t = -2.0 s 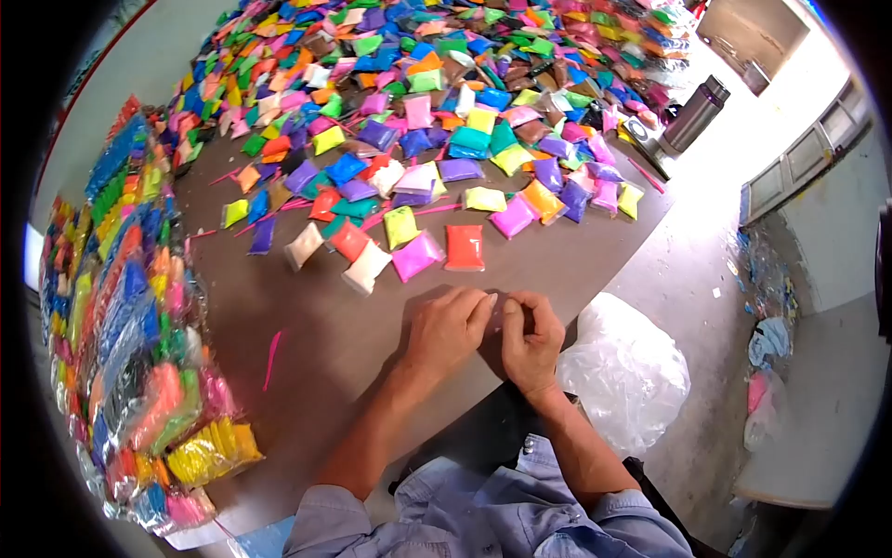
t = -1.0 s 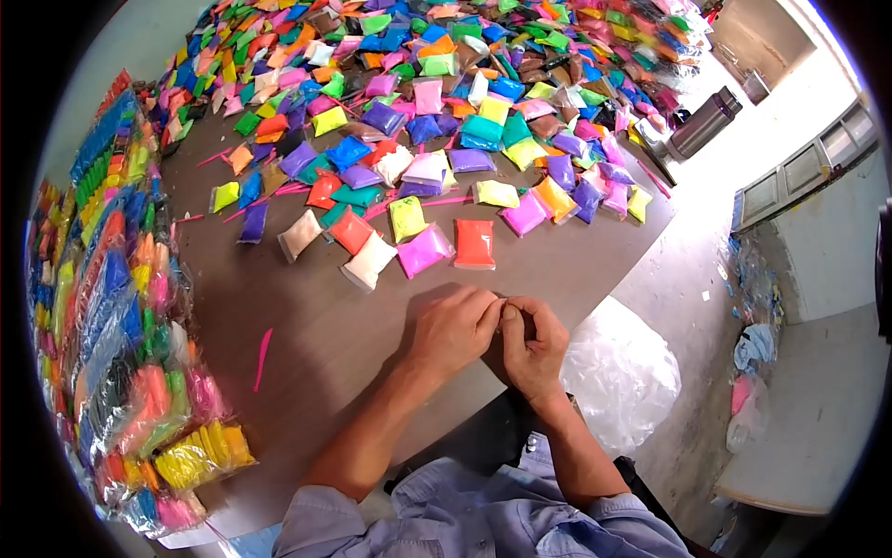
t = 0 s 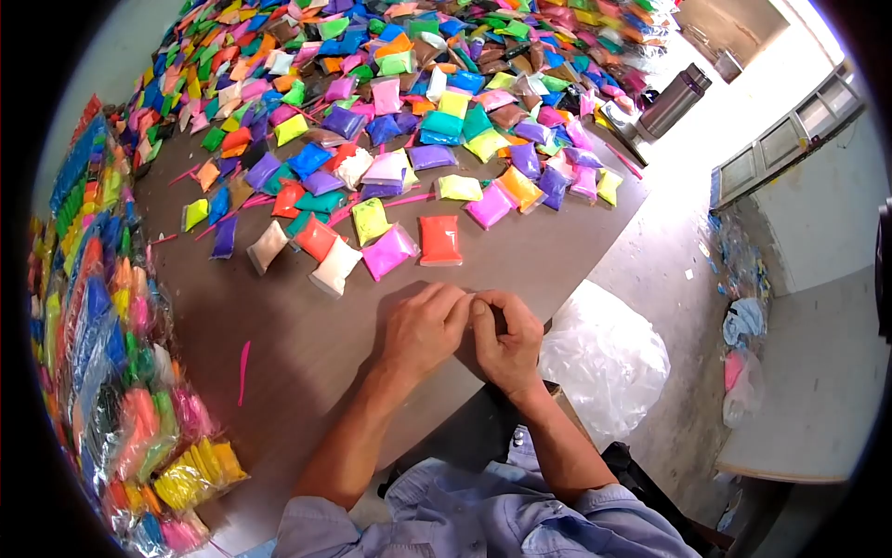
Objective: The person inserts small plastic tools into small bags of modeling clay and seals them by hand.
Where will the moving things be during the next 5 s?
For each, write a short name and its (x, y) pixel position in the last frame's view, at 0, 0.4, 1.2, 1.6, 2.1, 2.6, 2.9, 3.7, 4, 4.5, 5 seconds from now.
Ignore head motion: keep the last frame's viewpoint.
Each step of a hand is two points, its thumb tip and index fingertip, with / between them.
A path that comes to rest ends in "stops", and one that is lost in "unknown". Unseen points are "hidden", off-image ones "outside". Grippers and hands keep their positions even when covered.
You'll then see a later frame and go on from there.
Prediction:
light purple clay packet: (583, 156) (583, 156) (586, 145) (482, 270) (462, 273) (471, 277) (471, 278) (487, 150) stops
dark purple clay packet: (553, 187) (553, 187) (553, 187) (553, 187) (553, 187) (553, 187) (553, 187) (553, 187) (555, 188) (557, 212) (445, 303)
left hand: (462, 300)/(459, 298) (466, 298)/(460, 299) (467, 296)/(458, 298) (454, 284)/(448, 271) (456, 286)/(447, 285) (466, 295)/(455, 282) (463, 292)/(445, 298) (455, 289)/(445, 286) (461, 292)/(450, 292) (465, 289)/(452, 294) (452, 286)/(444, 291)
right hand: (478, 305)/(481, 298) (524, 276)/(523, 268) (587, 145)/(595, 142) (506, 257)/(496, 278) (474, 273)/(465, 266) (489, 274)/(478, 269) (489, 272)/(480, 264) (575, 194)/(579, 199) (570, 190)/(576, 196) (563, 217)/(564, 218) (472, 287)/(463, 281)

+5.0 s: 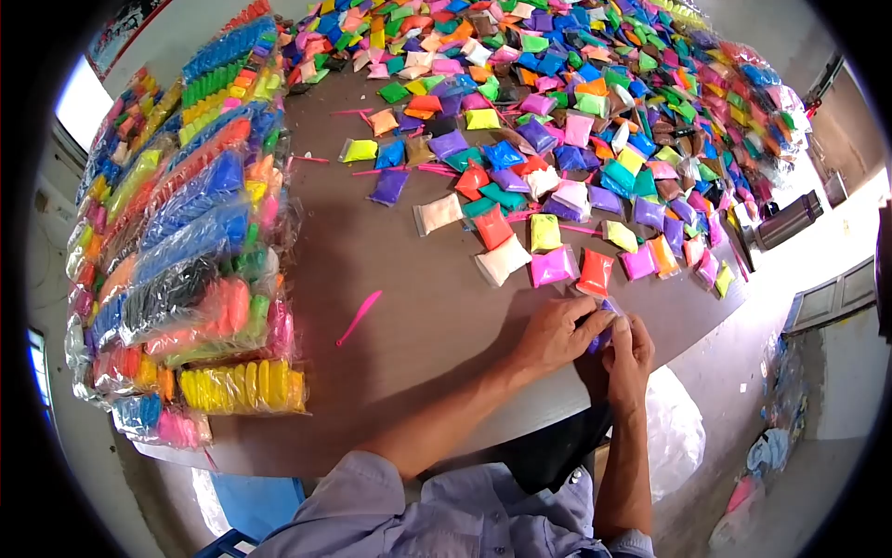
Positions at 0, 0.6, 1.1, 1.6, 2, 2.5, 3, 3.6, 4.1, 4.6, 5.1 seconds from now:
dark purple clay packet: (602, 326) (614, 321) (628, 324) (623, 328) (623, 323) (627, 327) (606, 330) (626, 382) (638, 398) (633, 391) (649, 375)
left hand: (609, 315)/(596, 317) (605, 332)/(604, 307) (611, 341)/(623, 313) (605, 314)/(607, 313) (565, 238)/(551, 216) (700, 356)/(710, 326) (585, 340)/(578, 318) (618, 375)/(618, 363) (635, 389)/(634, 381) (618, 374)/(617, 368) (351, 313)/(344, 306)
right hand: (615, 323)/(605, 315) (610, 333)/(630, 303) (625, 332)/(627, 307) (625, 333)/(624, 310) (631, 327)/(627, 308) (636, 331)/(639, 311) (626, 332)/(619, 322) (632, 380)/(624, 370) (645, 392)/(642, 382) (643, 387)/(631, 387) (653, 380)/(645, 377)

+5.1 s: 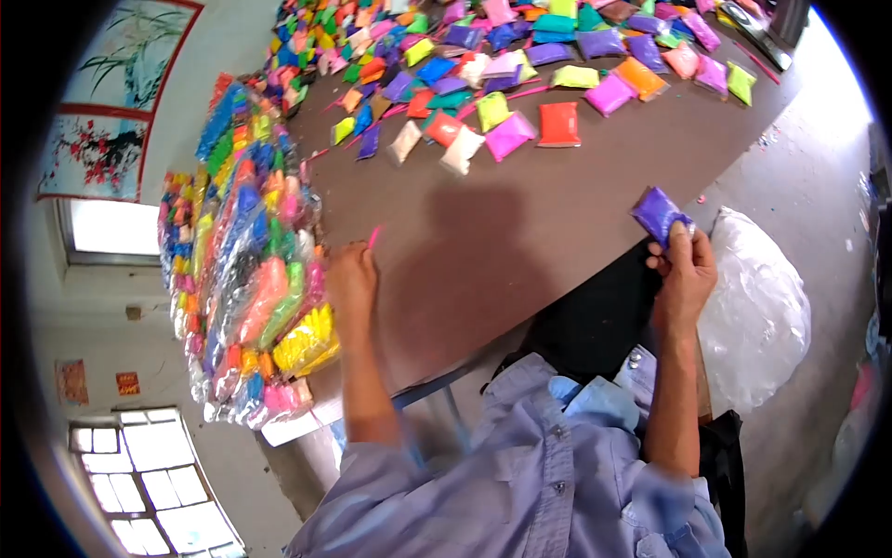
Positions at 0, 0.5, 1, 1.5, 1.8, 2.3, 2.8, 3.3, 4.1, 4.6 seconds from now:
pink plastic sculpting tool: (371, 244) (558, 236) (648, 216) (655, 220) (649, 215) (649, 209) (646, 217) (646, 214) (646, 209) (645, 217)
left hand: (366, 250)/(362, 247) (564, 241)/(565, 226) (639, 223)/(643, 219) (646, 234)/(646, 227) (639, 230)/(649, 216) (644, 216)/(635, 218) (643, 225)/(633, 227) (635, 229)/(632, 229) (632, 219)/(627, 222) (641, 223)/(627, 226)
right hand: (678, 223)/(669, 222) (664, 228)/(658, 233) (666, 227)/(661, 235) (671, 229)/(667, 239) (673, 222)/(669, 228) (661, 223)/(657, 235) stops

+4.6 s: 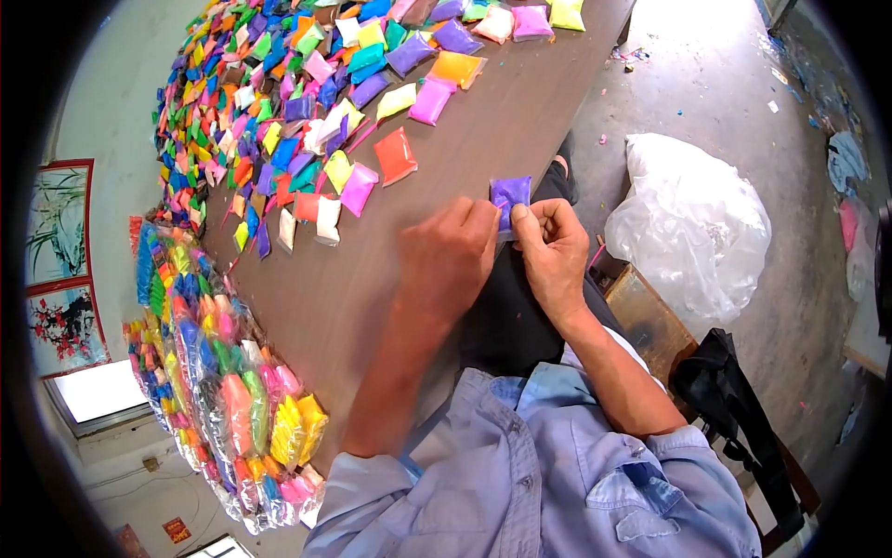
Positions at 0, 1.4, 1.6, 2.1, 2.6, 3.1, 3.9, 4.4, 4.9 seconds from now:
left hand: (495, 216)/(478, 227) (494, 214)/(487, 219) (493, 218)/(486, 221) (490, 210)/(485, 212) (498, 211)/(493, 211) (493, 200)/(488, 209) (497, 201)/(489, 211) (505, 204)/(494, 214) (518, 210)/(503, 212)
right hand: (517, 209)/(525, 222) (509, 225)/(513, 183) (510, 224)/(513, 183) (507, 225)/(510, 183) (511, 227)/(513, 186) stops

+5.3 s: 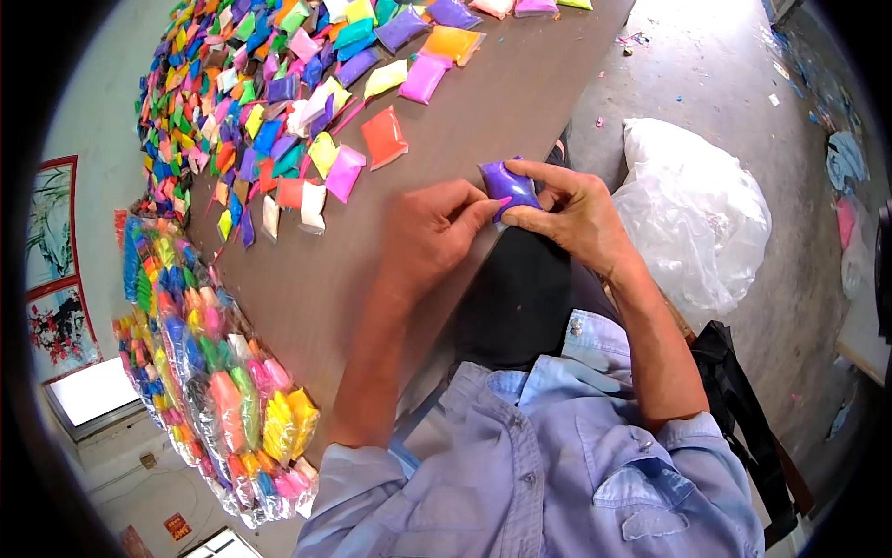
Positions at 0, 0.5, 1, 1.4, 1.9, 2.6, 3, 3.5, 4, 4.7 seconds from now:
dark purple clay packet: (510, 187) (511, 187) (512, 188) (511, 187) (511, 188) (602, 168) (568, 200) (609, 186) (602, 188) (497, 237)
pink plastic sculpting tool: (502, 202) (501, 204) (502, 202) (503, 206) (505, 216) (471, 241) (474, 243) (500, 163) (488, 187) (476, 234)
left hand: (490, 209)/(480, 210) (488, 208)/(483, 207) (487, 203)/(484, 203) (491, 210)/(486, 207) (491, 221)/(485, 220) (483, 232)/(478, 238) (485, 237)/(477, 242) (492, 168)/(488, 164) (476, 169)/(470, 171) (473, 243)/(465, 242)
right hand: (510, 217)/(511, 171) (510, 217)/(512, 170) (511, 220)/(513, 172) (512, 220)/(513, 171) (514, 225)/(512, 171) (599, 172)/(598, 194) (581, 183)/(561, 200) (639, 178)/(617, 184) (635, 181)/(613, 180) (505, 210)/(518, 206)

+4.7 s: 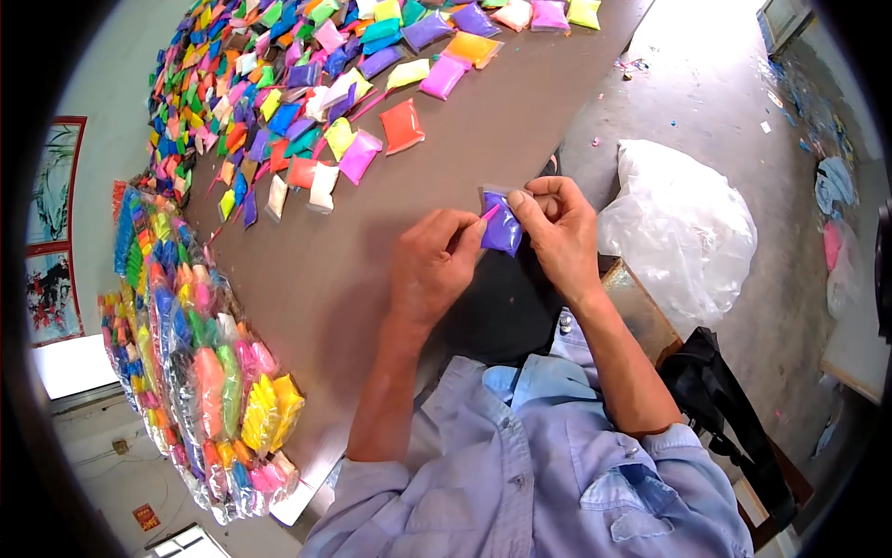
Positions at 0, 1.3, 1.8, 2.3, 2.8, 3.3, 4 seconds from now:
dark purple clay packet: (503, 223) (501, 217) (500, 217) (504, 217) (505, 219) (529, 235) (538, 251)
pink plastic sculpting tool: (485, 216) (481, 190) (473, 186) (492, 200) (476, 181) (484, 232) (488, 252)
left hand: (481, 225)/(474, 224) (461, 207)/(473, 189) (456, 203)/(466, 191) (468, 217)/(474, 206) (460, 201)/(468, 191) (477, 237)/(484, 224) (477, 258)/(480, 248)
right hand: (512, 197)/(523, 196) (500, 229)/(507, 193) (501, 229)/(507, 191) (501, 230)/(520, 182) (508, 232)/(532, 178) (513, 239)/(521, 227) (512, 253)/(514, 245)

